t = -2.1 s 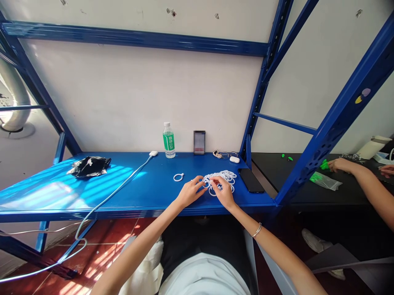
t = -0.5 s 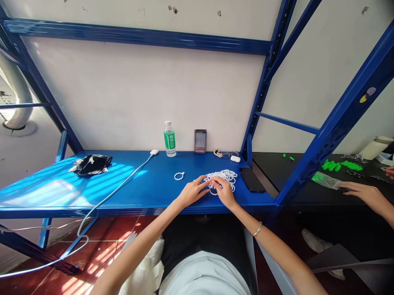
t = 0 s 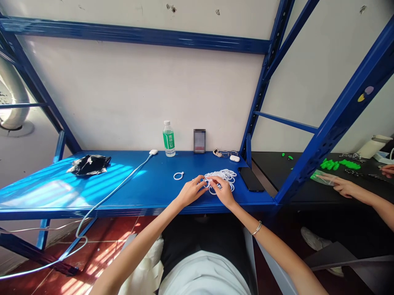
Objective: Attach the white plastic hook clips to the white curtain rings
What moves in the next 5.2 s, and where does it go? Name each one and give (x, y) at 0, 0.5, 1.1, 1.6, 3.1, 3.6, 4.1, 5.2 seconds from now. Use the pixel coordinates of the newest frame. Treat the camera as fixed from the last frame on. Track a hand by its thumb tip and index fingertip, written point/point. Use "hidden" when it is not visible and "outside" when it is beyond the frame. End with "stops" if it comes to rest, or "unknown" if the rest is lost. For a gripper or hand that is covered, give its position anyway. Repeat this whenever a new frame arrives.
left hand: (207, 188)/(206, 186) (203, 182)/(206, 182) (202, 180)/(202, 186) (208, 189)/(207, 178) stops

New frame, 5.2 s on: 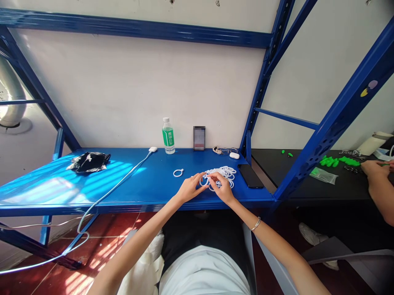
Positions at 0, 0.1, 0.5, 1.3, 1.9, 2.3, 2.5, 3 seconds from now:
left hand: (208, 186)/(207, 174) (209, 185)/(208, 174) (207, 183)/(209, 176) (203, 179)/(201, 186) (209, 186)/(205, 174) stops

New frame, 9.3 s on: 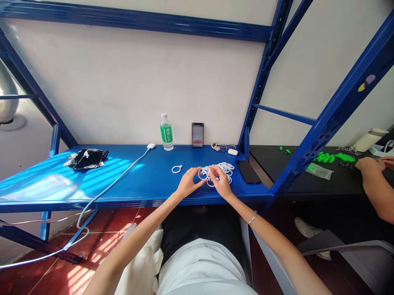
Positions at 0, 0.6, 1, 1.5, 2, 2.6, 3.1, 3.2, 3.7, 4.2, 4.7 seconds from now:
right hand: (210, 173)/(208, 169) (210, 172)/(208, 172) (209, 174)/(207, 175) (209, 174)/(208, 177) (209, 174)/(209, 178) (209, 174)/(208, 175) (208, 174)/(206, 172) (209, 173)/(206, 173) (210, 174)/(207, 175) (209, 174)/(206, 172) (209, 173)/(207, 171)

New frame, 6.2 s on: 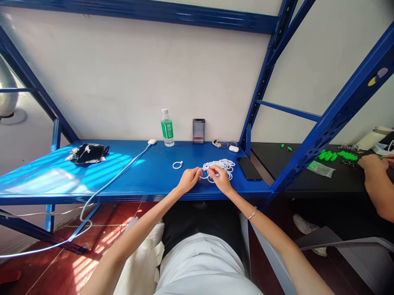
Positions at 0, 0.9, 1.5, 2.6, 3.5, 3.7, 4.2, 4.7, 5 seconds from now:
left hand: (202, 169)/(202, 177) (202, 169)/(201, 179) (205, 172)/(205, 170) (207, 175)/(204, 168) (206, 172)/(207, 176) (206, 172)/(207, 178) (208, 174)/(205, 182) stops

